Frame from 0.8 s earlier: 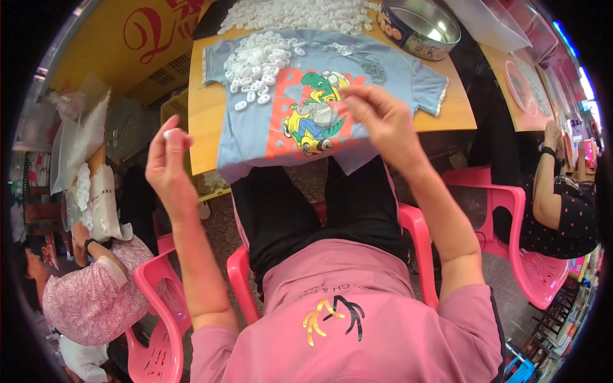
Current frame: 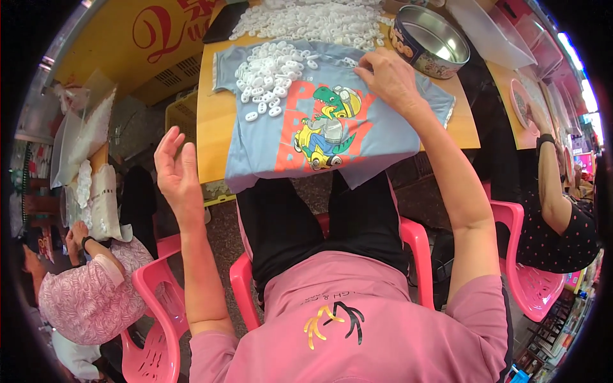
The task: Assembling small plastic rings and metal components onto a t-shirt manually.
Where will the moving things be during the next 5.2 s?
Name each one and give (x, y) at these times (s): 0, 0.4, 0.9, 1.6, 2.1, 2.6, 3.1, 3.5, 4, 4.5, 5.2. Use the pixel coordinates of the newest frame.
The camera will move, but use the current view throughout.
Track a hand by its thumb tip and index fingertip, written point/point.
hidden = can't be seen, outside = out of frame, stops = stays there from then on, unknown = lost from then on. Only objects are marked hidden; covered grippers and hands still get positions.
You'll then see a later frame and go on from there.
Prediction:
small white plastic oval piece: (352, 63) (357, 65) (356, 82) (354, 117) (348, 126) (347, 128) (349, 128) (349, 129) (344, 121) (360, 125) (358, 128)
small metal ring: hidden hidden hidden hidden hidden hidden hidden hidden (386, 95) (373, 119) (364, 125)
left hand: (187, 145)/(177, 131) (304, 144)/(301, 122) (339, 124)/(340, 112) (351, 123)/(349, 119) (346, 126)/(346, 124) (344, 129)/(344, 126) (345, 129)/(347, 125) (344, 129)/(346, 126) (340, 120)/(340, 119) (354, 127)/(353, 125) (355, 131)/(352, 127)
right hand: (360, 69)/(367, 66) (360, 68)/(361, 59) (364, 86)/(357, 78) (361, 123)/(359, 115) (403, 108)/(403, 102) (399, 113)/(394, 105) (391, 105)/(392, 101) (387, 99)/(387, 92) (397, 99)/(383, 89) (387, 115)/(371, 114) (374, 122)/(364, 121)

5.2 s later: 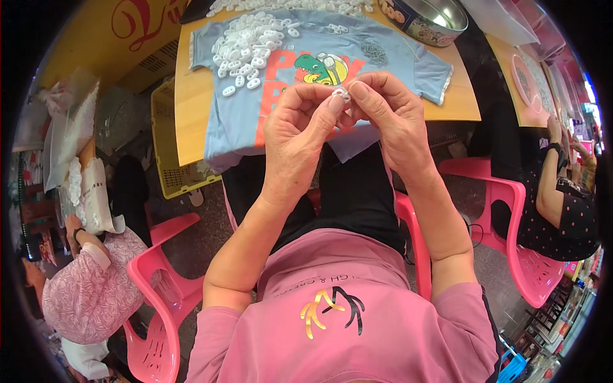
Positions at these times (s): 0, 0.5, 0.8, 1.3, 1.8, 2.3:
small metal ring: (348, 91) (345, 93) (346, 91) (344, 92) (342, 95) (345, 107)
right hand: (359, 88)/(349, 87) (357, 89)/(346, 86) (358, 87)/(347, 84) (354, 91)/(348, 88) (351, 97)/(344, 92) (353, 105)/(357, 98)

